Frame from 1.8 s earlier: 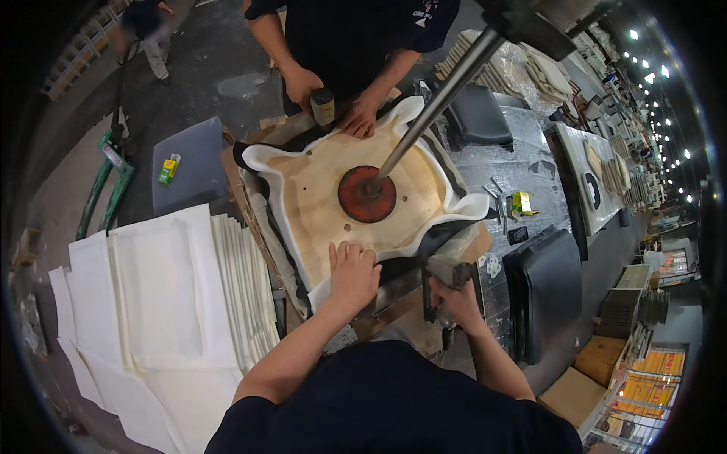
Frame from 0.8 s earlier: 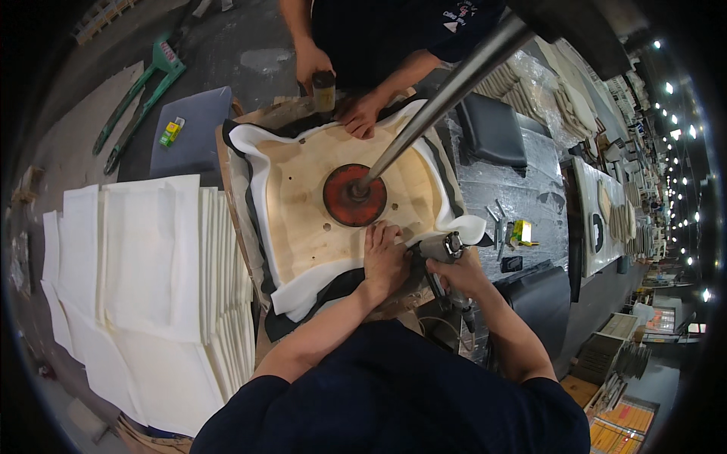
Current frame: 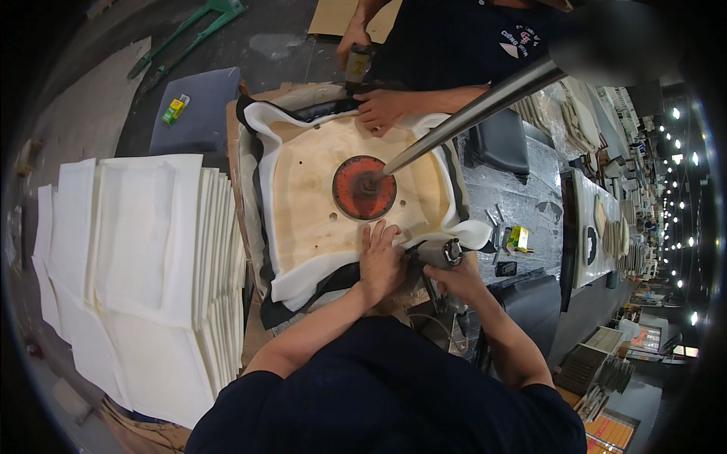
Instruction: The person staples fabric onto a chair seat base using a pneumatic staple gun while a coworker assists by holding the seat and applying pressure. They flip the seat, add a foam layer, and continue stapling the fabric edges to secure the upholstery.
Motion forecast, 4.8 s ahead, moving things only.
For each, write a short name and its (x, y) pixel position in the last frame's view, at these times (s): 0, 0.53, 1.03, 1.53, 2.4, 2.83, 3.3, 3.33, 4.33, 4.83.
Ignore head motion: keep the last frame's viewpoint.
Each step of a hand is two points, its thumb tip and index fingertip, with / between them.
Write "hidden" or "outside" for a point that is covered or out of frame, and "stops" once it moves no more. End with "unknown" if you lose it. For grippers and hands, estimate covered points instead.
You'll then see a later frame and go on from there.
grey pneumatic staple gun: (437, 259) (434, 264) (433, 263) (428, 263) (425, 276) (420, 281) (415, 272) (415, 272) (411, 280) (410, 282)
left hand: (406, 259)/(403, 252) (402, 261)/(395, 258) (399, 268)/(389, 262) (397, 264)/(388, 259) (382, 283)/(373, 267) (388, 266)/(382, 262) (389, 267)/(380, 261) (387, 268)/(379, 261) (384, 263)/(377, 261) (379, 266)/(375, 257)
right hand: (424, 268)/(430, 265) (420, 268)/(424, 266) (417, 269)/(421, 265) (413, 269)/(417, 266) (406, 280)/(410, 276) (404, 283)/(409, 274) (400, 278)/(406, 268) (400, 277)/(406, 267) (394, 284)/(399, 273) (392, 286)/(398, 277)

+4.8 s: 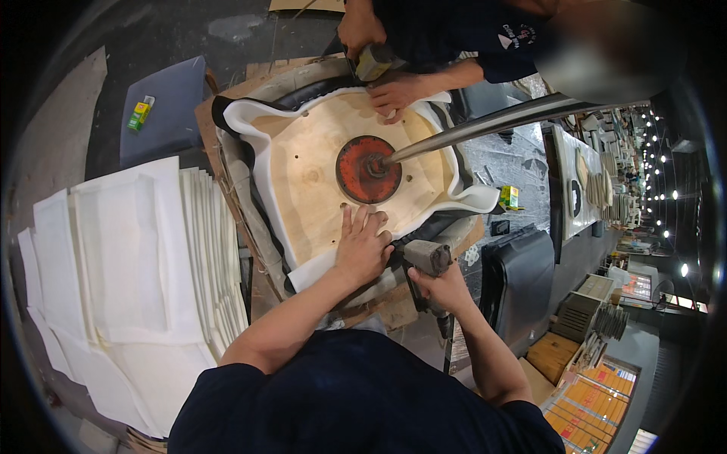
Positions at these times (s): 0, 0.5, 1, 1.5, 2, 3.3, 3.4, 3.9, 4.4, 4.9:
grey pneumatic staple gun: (425, 263) (418, 259) (417, 266) (418, 265) (412, 263) (409, 265) (407, 264) (401, 285) (386, 295) (395, 289)
left hand: (390, 250)/(385, 242) (386, 248)/(383, 243) (385, 248)/(381, 245) (384, 260)/(374, 213) (380, 257)/(377, 214) (371, 263)/(376, 239) (371, 263)/(376, 239) (355, 267)/(361, 245) (289, 274)/(285, 249) (291, 280)/(287, 253)
right hand: (408, 270)/(411, 259) (402, 267)/(407, 252) (400, 275)/(403, 266) (401, 272)/(404, 265) (394, 270)/(398, 259) (392, 272)/(395, 264) (390, 270)/(394, 262) (381, 290)/(402, 263) (372, 298)/(392, 269) (379, 298)/(397, 268)

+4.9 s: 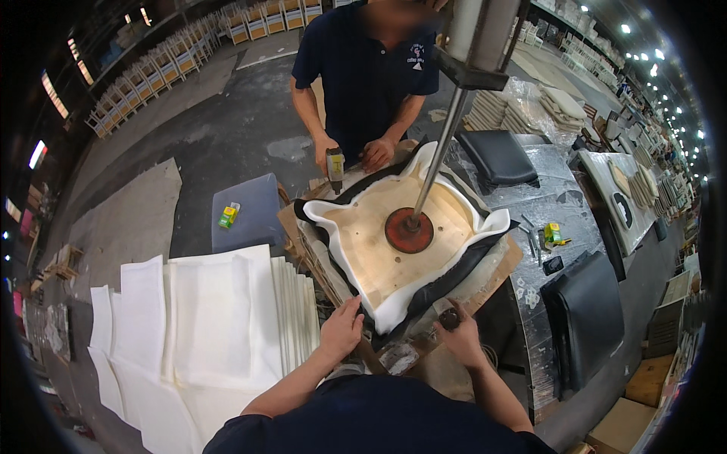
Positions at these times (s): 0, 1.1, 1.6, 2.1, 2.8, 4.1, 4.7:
grey pneumatic staple gun: (448, 316) (432, 345) (453, 333) (470, 325) (466, 335) (460, 342) (472, 323)
left hand: (362, 317)/(358, 297) (386, 339)/(397, 327) (386, 312)/(385, 305) (405, 316)/(402, 306) (454, 299)/(446, 299) (457, 299)/(453, 292) (444, 309)/(445, 304)
right hand: (435, 325)/(446, 298) (415, 352)/(432, 326) (437, 338)/(453, 318) (452, 326)/(465, 309) (450, 334)/(466, 317) (443, 341)/(460, 323) (461, 323)/(464, 321)

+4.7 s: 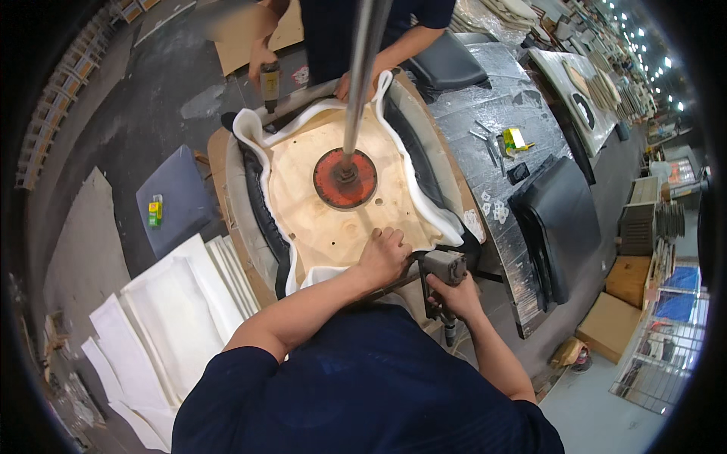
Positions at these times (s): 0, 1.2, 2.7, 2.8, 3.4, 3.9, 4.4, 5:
grey pneumatic staple gun: (441, 274) (433, 250) (420, 264) (404, 271) (391, 274) (404, 280) (436, 252) (431, 243)
left hand: (404, 259)/(404, 254) (402, 255)/(397, 248) (359, 268)/(350, 270) (360, 266)/(351, 268) (365, 266)/(359, 266) (370, 261)/(362, 249) (410, 251)/(402, 236) (408, 247)/(403, 238)
right hand: (427, 277)/(431, 271) (415, 256)/(421, 243) (402, 272)/(409, 263) (387, 278)/(390, 270) (372, 282)/(380, 278) (387, 282)/(393, 279) (421, 256)/(424, 250) (416, 248)/(421, 239)

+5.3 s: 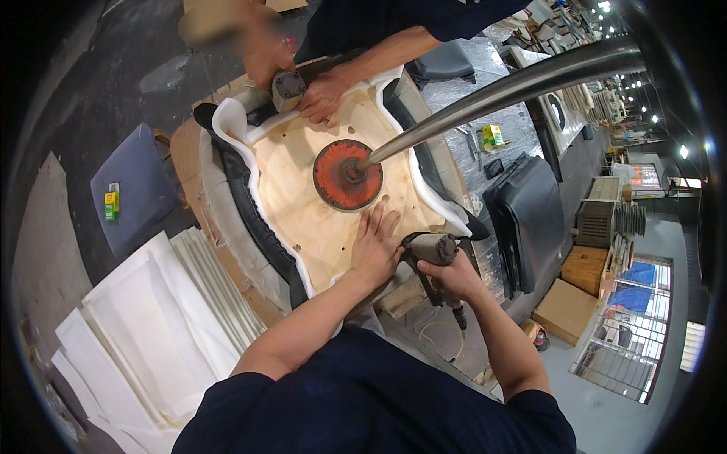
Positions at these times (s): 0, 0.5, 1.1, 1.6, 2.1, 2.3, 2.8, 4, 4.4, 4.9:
grey pneumatic staple gun: (431, 255) (428, 251) (423, 258) (418, 258) (414, 260) (408, 268) (404, 270) (473, 236) (465, 194) (477, 205)
plywood chair seat with white foam and black cover: (341, 183) (341, 183) (341, 183) (341, 183) (341, 183) (341, 183) (341, 183) (341, 183) (341, 191) (355, 175)
padded swivel seat mould on a board: (331, 196) (331, 196) (331, 196) (331, 196) (331, 196) (331, 196) (331, 196) (331, 196) (333, 197) (343, 184)
left hand: (401, 252)/(396, 244) (393, 258)/(387, 251) (387, 258)/(382, 251) (381, 256)/(376, 246) (378, 271)/(371, 235) (376, 264)/(366, 221) (370, 271)/(364, 224) (357, 282)/(348, 251) (355, 273)/(351, 240) (352, 288)/(351, 254)
right hand: (417, 265)/(420, 254) (413, 264)/(417, 252) (406, 269)/(410, 256) (401, 272)/(404, 261) (393, 274)/(399, 264) (387, 280)/(392, 271) (382, 284)/(385, 269) (473, 230)/(477, 229) (468, 197)/(469, 194) (471, 175)/(473, 172)

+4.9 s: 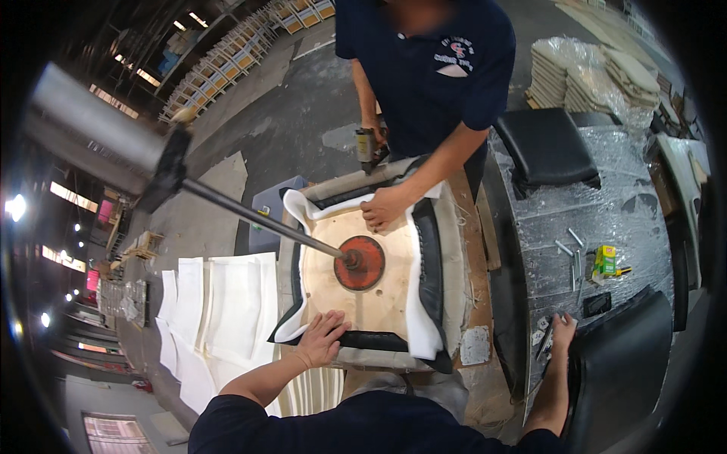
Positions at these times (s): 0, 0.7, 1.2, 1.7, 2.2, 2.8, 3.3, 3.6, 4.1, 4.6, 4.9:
plywood chair seat with white foam and black cover: (357, 271) (340, 281) stops
padded swivel seat mould on a board: (375, 278) (358, 281) stops
black vinyl cover sheet: (622, 375) (622, 375) (622, 375) (622, 375) (622, 375) (622, 375) (622, 375) (616, 366) (614, 361) (618, 340) (617, 337)
left hand: (329, 354)/(337, 330) (334, 344)/(338, 327) (336, 343)/(340, 326) (339, 345)/(340, 327) (337, 343)/(338, 324) (361, 361)/(370, 350) (379, 363)/(379, 338) (382, 372)/(376, 342) (400, 380)/(391, 349) (429, 352)/(419, 330) (440, 344)/(437, 319)
right hand: (541, 297)/(549, 293) (436, 288)/(458, 263) (419, 296)/(445, 261) (425, 295)/(453, 264) (481, 299)/(476, 298) (503, 424)/(502, 419) (564, 388)/(566, 385) (569, 381)/(569, 384) (578, 381)/(575, 376) (577, 364)/(577, 373) (575, 380)/(572, 383)

